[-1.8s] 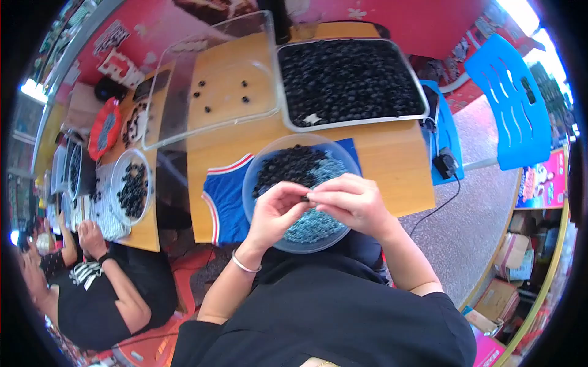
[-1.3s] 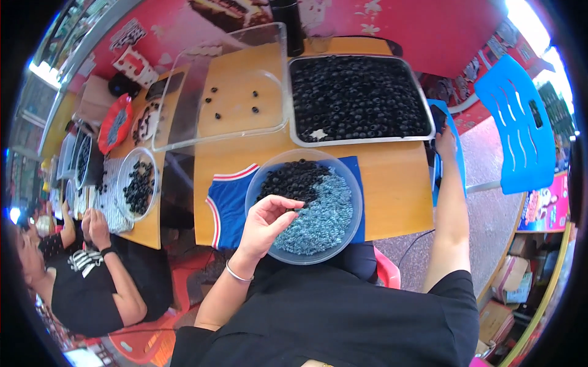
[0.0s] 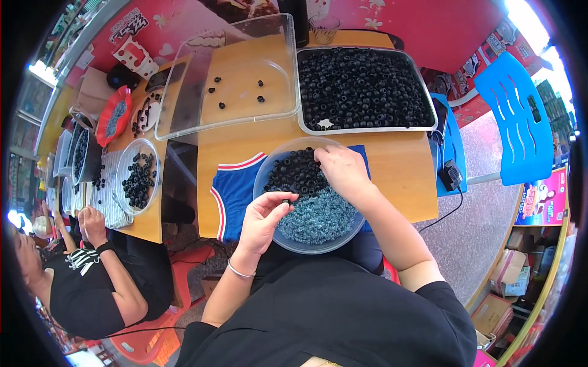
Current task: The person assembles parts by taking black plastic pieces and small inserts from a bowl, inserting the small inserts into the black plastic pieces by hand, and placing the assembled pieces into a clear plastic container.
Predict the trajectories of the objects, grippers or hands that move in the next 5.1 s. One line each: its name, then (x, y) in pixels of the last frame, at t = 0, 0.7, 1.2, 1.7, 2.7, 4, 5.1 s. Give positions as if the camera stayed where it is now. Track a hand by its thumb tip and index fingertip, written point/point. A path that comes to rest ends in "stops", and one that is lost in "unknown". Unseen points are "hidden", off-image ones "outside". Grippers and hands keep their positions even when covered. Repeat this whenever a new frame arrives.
black plastic piece: hidden hidden hidden hidden (298, 206) (306, 209) (307, 218)
left hand: (289, 204)/(292, 193) (293, 200)/(294, 191) (292, 198)/(294, 189) (298, 202)/(301, 193) (288, 204)/(298, 192) (296, 206)/(302, 198) (300, 211)/(301, 190)
right hand: (331, 162)/(326, 157) (456, 114)/(455, 108) (448, 124)/(443, 115) (454, 136)/(442, 136) (315, 207)/(313, 197) (308, 216)/(313, 206) (303, 227)/(302, 209)

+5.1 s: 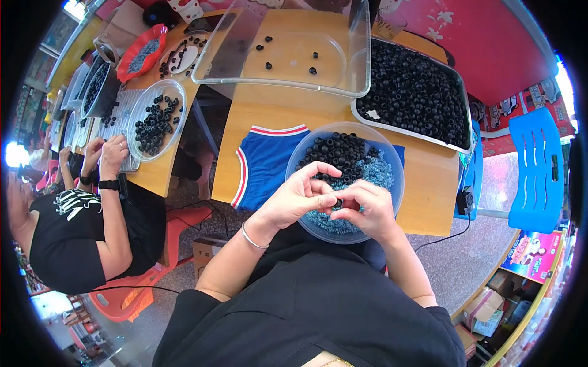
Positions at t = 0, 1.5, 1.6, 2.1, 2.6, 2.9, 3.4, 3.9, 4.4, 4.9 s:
black plastic piece: (337, 204) (280, 35) (284, 35) (299, 33) stops
black plastic piece: hidden hidden hidden hidden (330, 185) (334, 182) (339, 188) (341, 193) (340, 194) (331, 188)
left hand: (338, 196)/(340, 174) (297, 41)/(295, 31) (321, 96)/(326, 85) (321, 182)/(326, 176) (327, 183)/(333, 175) (331, 181)/(338, 173) (333, 184)/(341, 174) (335, 190)/(339, 183) (336, 191)/(340, 186) (332, 187)/(334, 180)
right hand: (334, 213)/(338, 194) (372, 172)/(372, 156) (370, 172)/(367, 160) (374, 167)/(370, 156) (373, 170)/(375, 165) (371, 179)/(373, 175) (353, 192)/(354, 184) (350, 197)/(357, 193) (352, 196)/(358, 192) (363, 152)/(364, 147)

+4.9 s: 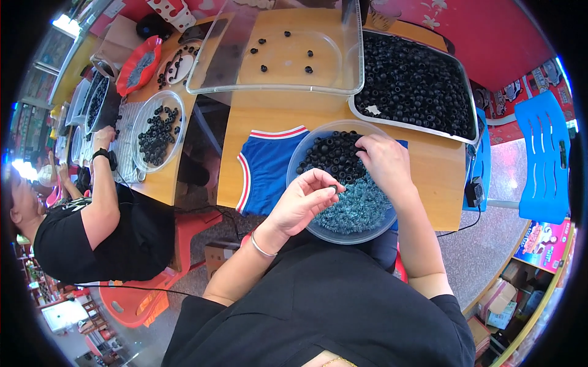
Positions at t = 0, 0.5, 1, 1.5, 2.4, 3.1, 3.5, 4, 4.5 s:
black plastic piece: (333, 189) (334, 187) (339, 186) (338, 187) (339, 199) (295, 97) (269, 44) stops
left hand: (333, 188)/(334, 181) (328, 184)/(334, 176) (329, 181)/(338, 173) (332, 183)/(338, 176) (336, 193)/(336, 172) (311, 80)/(306, 77) (344, 160)/(352, 151) (336, 177)/(343, 171) (335, 179)/(341, 169)
right hand: (365, 149)/(366, 145) (364, 149)/(361, 143) (353, 188)/(351, 174) (353, 192)/(354, 187) (340, 207)/(339, 194) (381, 163)/(382, 148) (374, 165)/(372, 160) (377, 163)/(375, 156) (372, 161)/(368, 157)

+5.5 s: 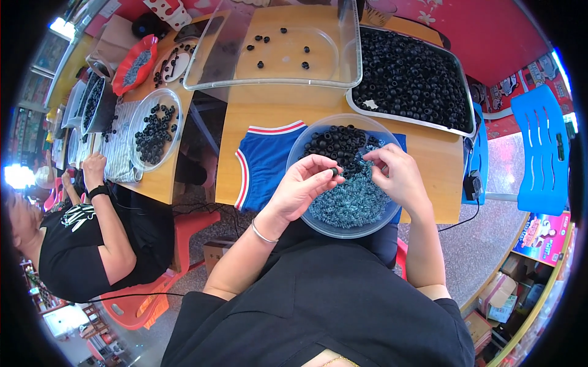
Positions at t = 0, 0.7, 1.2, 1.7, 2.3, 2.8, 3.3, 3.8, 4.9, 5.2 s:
black plastic piece: (334, 172) (347, 185) (346, 181) (338, 178) (328, 173) (329, 171) (337, 176) (340, 177) (345, 195) (353, 183)
left hand: (331, 170)/(336, 162) (345, 181)/(353, 177) (340, 178)/(346, 170) (336, 175)/(339, 168) (324, 169)/(331, 162) (322, 165)/(331, 159) (328, 170)/(334, 165) (333, 173)/(336, 166) (340, 186)/(345, 163) (353, 176)/(354, 151)
right hand: (378, 165)/(371, 153) (368, 185)/(363, 176) (358, 186)/(360, 180) (384, 149)/(384, 142) (363, 168)/(363, 166) (359, 170)/(362, 164) (348, 180)/(351, 172) (347, 181)/(353, 175) (342, 204)/(343, 190) (348, 194)/(350, 169)

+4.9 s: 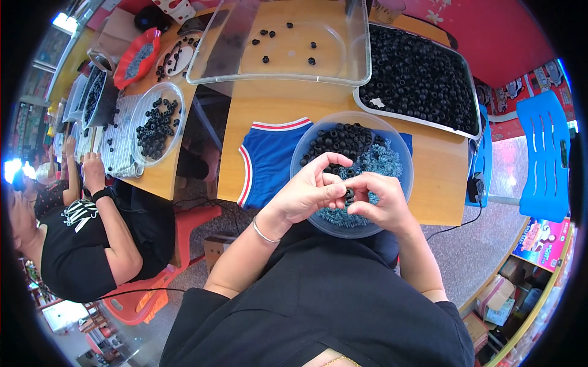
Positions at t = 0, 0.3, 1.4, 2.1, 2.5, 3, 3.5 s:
black plastic piece: (349, 195) (358, 182) (268, 41) stops
left hand: (345, 185)/(350, 162) (358, 176)/(360, 150) (346, 176)/(355, 170) (340, 178)/(344, 167) (357, 183)/(355, 168) (355, 183)/(351, 180) (355, 175)/(349, 177)
right hand: (346, 204)/(348, 189) (352, 194)/(355, 169) (375, 161)/(370, 154) (373, 163)/(372, 155) (365, 173)/(367, 168) (361, 180)/(363, 175) (358, 178)/(362, 171)

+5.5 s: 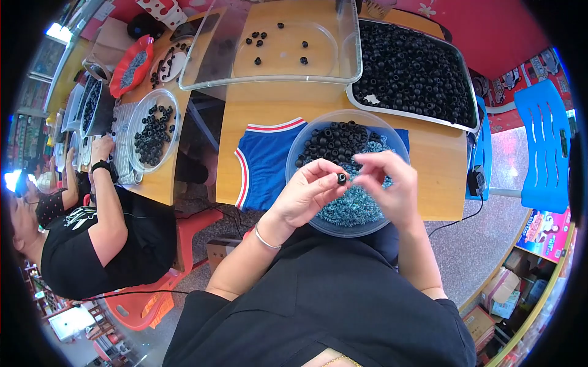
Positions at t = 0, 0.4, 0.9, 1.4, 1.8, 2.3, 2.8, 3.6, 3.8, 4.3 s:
black plastic piece: (342, 178) (334, 175) (334, 172) (341, 172) (344, 173) (343, 173) (343, 182) (341, 193) (343, 187) (343, 174)
left hand: (335, 174)/(339, 169) (329, 170)/(333, 163) (328, 170)/(336, 159) (332, 169)/(341, 158) (336, 171)/(344, 158) (336, 171)/(342, 160) (336, 173)/(338, 160) (336, 187)/(336, 173) (339, 184)/(334, 176) (336, 174)/(337, 164)
right hand: (360, 174)/(363, 161) (363, 160)/(365, 155) (363, 162)/(362, 155) (355, 175)/(353, 165) (355, 175)/(356, 167) (353, 177)/(356, 168) (347, 187)/(347, 169) (341, 206)/(339, 185) (342, 199)/(341, 173) (348, 184)/(354, 178)

